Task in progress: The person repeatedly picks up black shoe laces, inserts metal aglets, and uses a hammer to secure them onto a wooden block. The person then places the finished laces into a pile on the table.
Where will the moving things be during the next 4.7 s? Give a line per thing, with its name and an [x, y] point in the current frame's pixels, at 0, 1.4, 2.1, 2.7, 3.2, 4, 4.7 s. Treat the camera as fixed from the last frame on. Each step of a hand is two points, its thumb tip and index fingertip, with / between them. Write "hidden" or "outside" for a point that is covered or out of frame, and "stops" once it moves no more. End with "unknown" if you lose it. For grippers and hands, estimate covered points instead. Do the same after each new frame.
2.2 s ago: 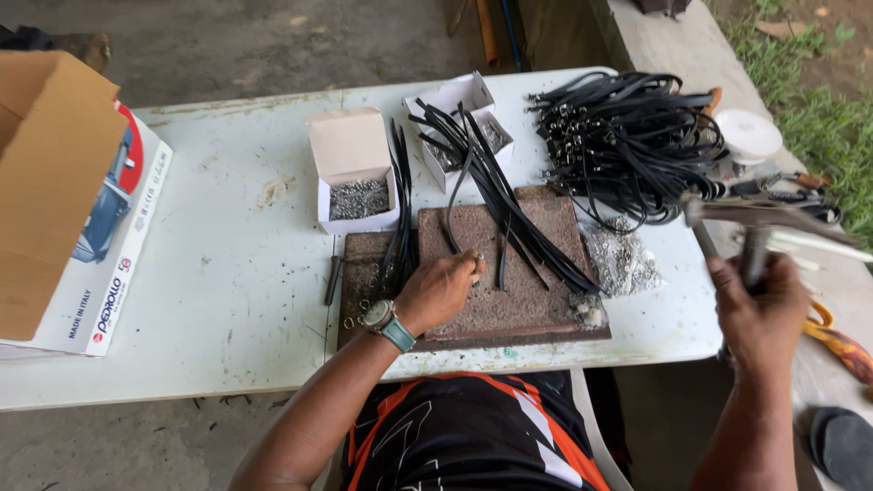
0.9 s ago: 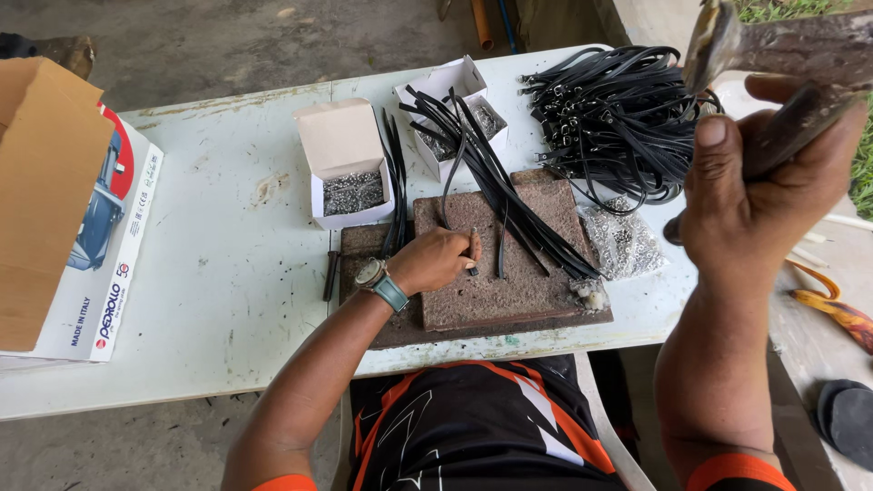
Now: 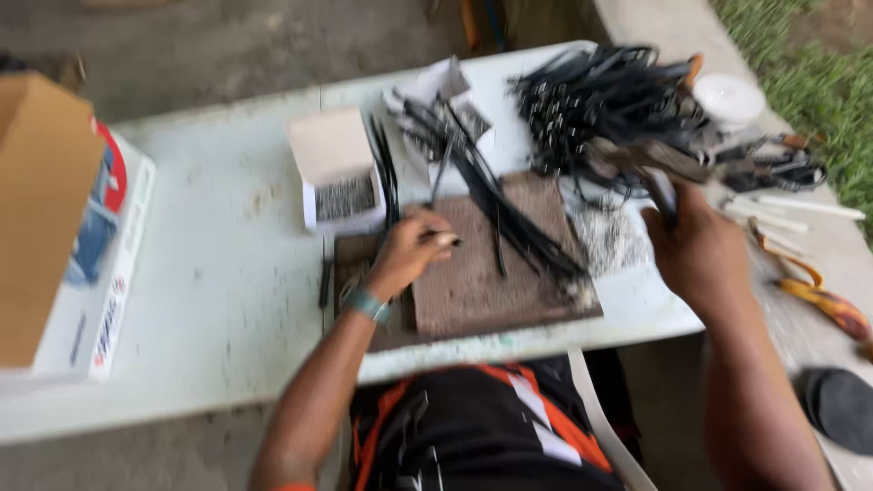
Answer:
metal claw hammer: [663, 194] [680, 279] stops
small metal punch: [439, 239] [368, 255] [440, 226] [451, 295] [444, 271] [432, 281] [450, 295]
thin black strap: [441, 170] [422, 193] stops
thin black strap: [494, 218] [494, 218] [462, 208] stops
left hand: [445, 247]/[449, 243] [382, 264]/[379, 266] [461, 233]/[456, 245] [458, 298]/[453, 276] [457, 275]/[456, 280] [452, 289]/[450, 289] [451, 297]/[456, 289]
right hand: [649, 217]/[673, 200] [443, 374]/[433, 322] [526, 248]/[523, 231] [487, 295]/[484, 278] stops

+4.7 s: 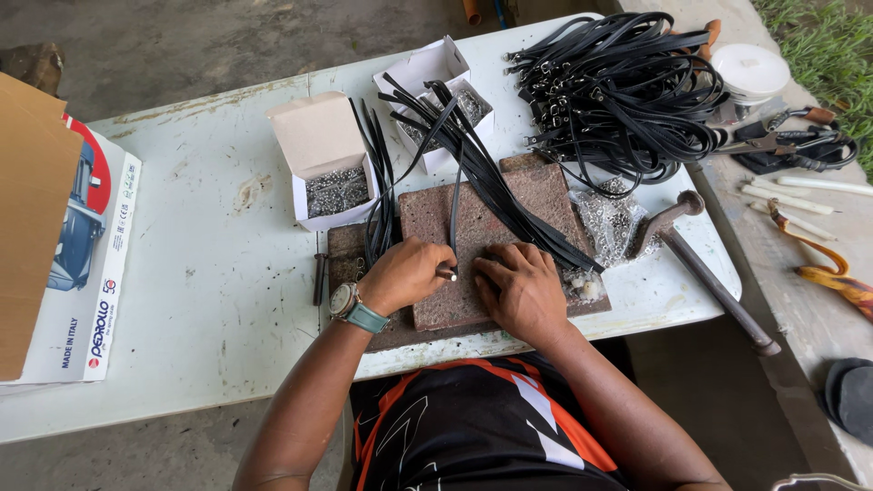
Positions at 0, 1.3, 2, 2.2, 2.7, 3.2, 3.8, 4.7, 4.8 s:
metal claw hammer: [693, 259] [693, 259] [693, 259] [693, 259] [693, 259] [693, 259] [689, 257] [680, 152] [811, 188]
small metal punch: [445, 274] [469, 294] [439, 232] [443, 232] [422, 235] [447, 237] [462, 235] [455, 244] [461, 252]
left hand: [446, 276]/[451, 268] [463, 272]/[464, 276] [461, 246]/[449, 259] [463, 250]/[452, 260] [436, 235]/[428, 237] [461, 242]/[451, 236] [474, 242]/[462, 240] [468, 258]/[456, 256] [469, 259]/[458, 256]
right hand: [480, 279]/[478, 263] [463, 211]/[478, 195] [481, 305]/[475, 272] [465, 310]/[465, 264] [467, 303]/[466, 261] [468, 302]/[463, 258] [673, 273]/[696, 245] [657, 147]/[673, 158] [833, 38]/[853, 39]

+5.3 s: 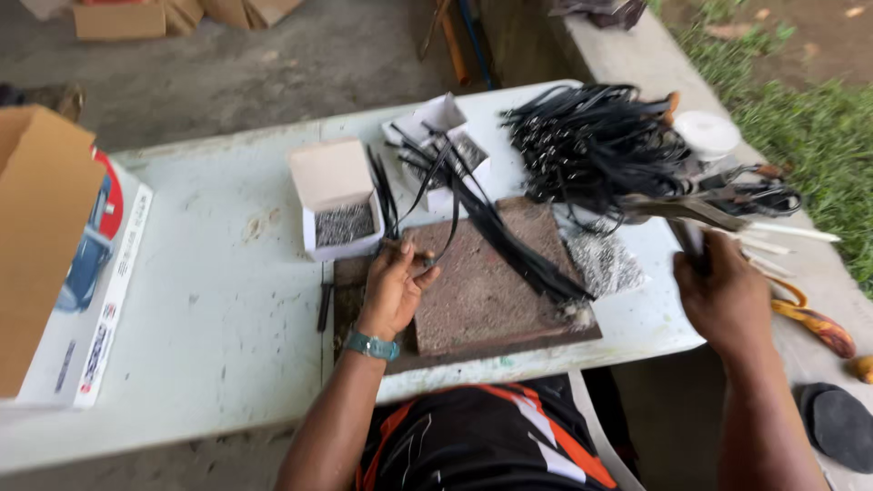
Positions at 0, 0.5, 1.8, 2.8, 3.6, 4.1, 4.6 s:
metal claw hammer: [694, 245] [688, 287] [662, 272] stops
small metal punch: [406, 254] [364, 275] [404, 180] [332, 247] [443, 208] [446, 284] [462, 274]
thin black strap: [454, 218] [421, 204] [430, 209] hidden hidden hidden hidden
left hand: [410, 242]/[412, 244] [393, 276]/[392, 275] [423, 171]/[424, 178] [346, 247]/[352, 249] [467, 209]/[450, 222] [456, 286]/[455, 277] [458, 281]/[459, 287]
right hand: [679, 257]/[700, 244] [667, 291]/[684, 268] [497, 185]/[499, 176] [424, 337]/[428, 318] [479, 281]/[481, 251] [473, 277]/[485, 283] [490, 291]/[488, 276]

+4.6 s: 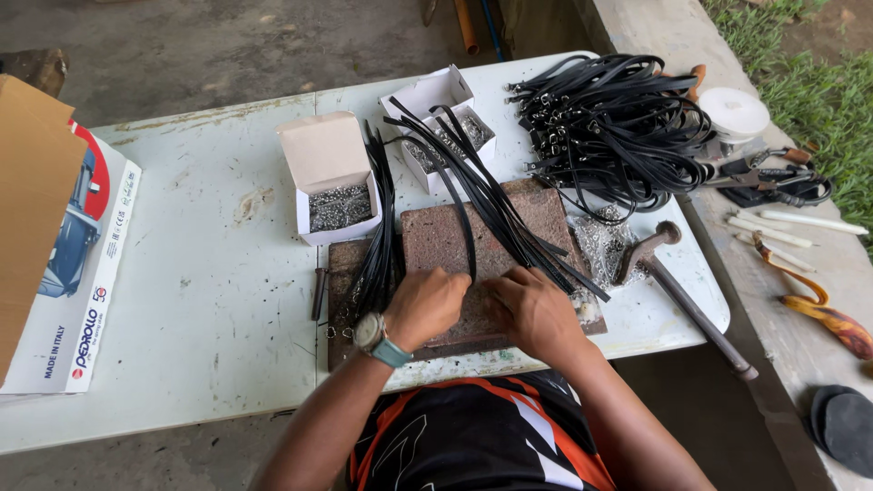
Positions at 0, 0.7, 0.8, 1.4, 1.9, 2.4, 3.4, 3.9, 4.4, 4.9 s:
metal claw hammer: [672, 288] [672, 288] [672, 288] [672, 288] [672, 288] [669, 286] [708, 231] [618, 256] [680, 295] [670, 300]
small metal punch: [460, 280] [482, 265] [470, 245] [437, 263] [465, 257] [479, 259] [477, 256] [465, 256] [377, 261] [353, 293]
thin black strap: [460, 209] [454, 203] [456, 206] [458, 212] [459, 212] [458, 211] [450, 198] [442, 199] [429, 215] [398, 200]
left hand: [455, 287]/[456, 293] [470, 264]/[469, 268] [472, 257]/[473, 255] [454, 264]/[450, 259] [477, 264]/[472, 258] [487, 266]/[481, 264] [476, 269]/[481, 247] [464, 261]/[465, 254] [382, 257]/[385, 251] [365, 293]/[353, 291]
right hand: [489, 300]/[487, 283] [491, 315]/[490, 279] [491, 315]/[490, 278] [475, 319]/[487, 277] [475, 318]/[487, 277] [662, 296]/[684, 282] [681, 264]/[693, 270] [608, 267]/[616, 247] [680, 310]/[689, 287] [522, 284]/[537, 279]

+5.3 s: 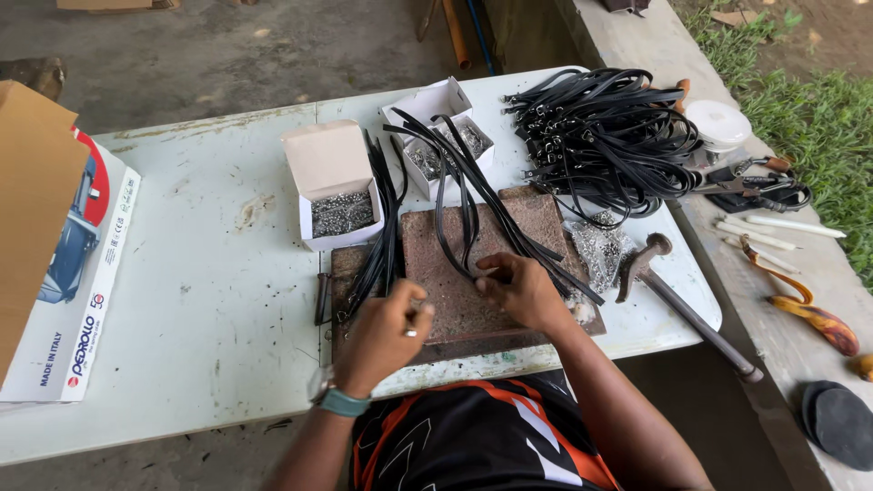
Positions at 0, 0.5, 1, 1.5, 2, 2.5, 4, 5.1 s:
metal claw hammer: [674, 297] [674, 297] [674, 297] [674, 297] [674, 297] [674, 297] [674, 297] [770, 229]
small metal punch: [411, 321] [462, 323] [458, 324] [468, 296] [466, 277] [474, 291] [456, 253] [472, 254]
thin black strap: [467, 207] [471, 209] [505, 212] [520, 218] stops
left hand: [427, 305]/[421, 298] [457, 304]/[458, 305] [463, 305]/[450, 307] [465, 300]/[462, 291] [471, 286]/[457, 284] [461, 282]/[452, 287] [466, 257]/[461, 250] [480, 263]/[470, 253]
right hand: [479, 281]/[481, 270] [483, 267]/[475, 255] [506, 242]/[502, 231] [493, 316]/[488, 293] [487, 323]/[484, 293] [491, 315]/[486, 291] [473, 314]/[478, 269] [727, 238]/[746, 235]

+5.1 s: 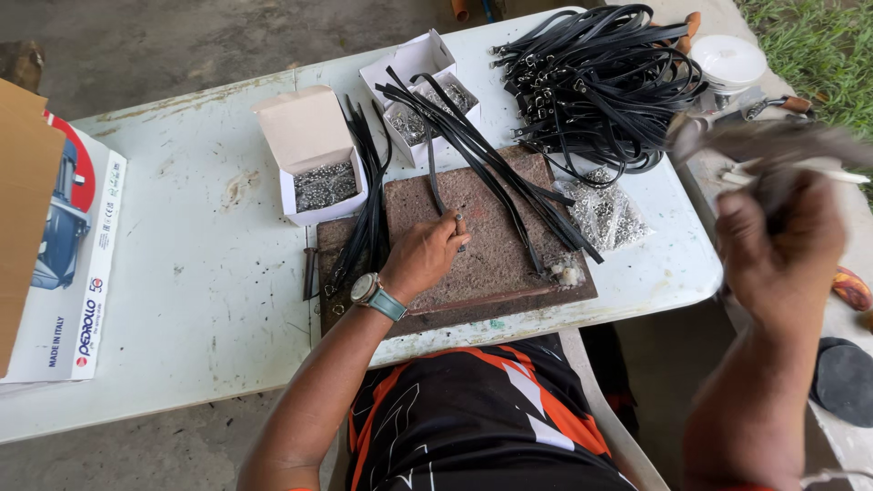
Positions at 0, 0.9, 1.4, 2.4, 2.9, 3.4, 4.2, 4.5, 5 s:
metal claw hammer: [772, 184] [627, 201] [682, 253] [670, 249] stops
small metal punch: [460, 226] [444, 235] [353, 231] [304, 261] [335, 265] [418, 289] [428, 195] [421, 214] [440, 250]
thin black strap: [432, 177] [422, 174] [406, 174] [387, 157] stops
thin black strap: [496, 191] [496, 191] [496, 191] [481, 182] [501, 176] stops
left hand: [468, 236]/[458, 226] [444, 226]/[439, 223] [361, 226]/[366, 220] [319, 258]/[316, 266] [355, 267]/[356, 265] [455, 269]/[447, 266] [448, 193]/[446, 195] [438, 221]/[436, 225] [449, 257]/[446, 258]
right hand: [724, 197]/[747, 193] [611, 219]/[626, 187] [665, 256]/[680, 228] [501, 243]/[522, 238] [490, 220]/[496, 220] [485, 237]/[484, 232] [474, 255]/[464, 242] [464, 249]/[466, 219] [464, 261]/[467, 233]

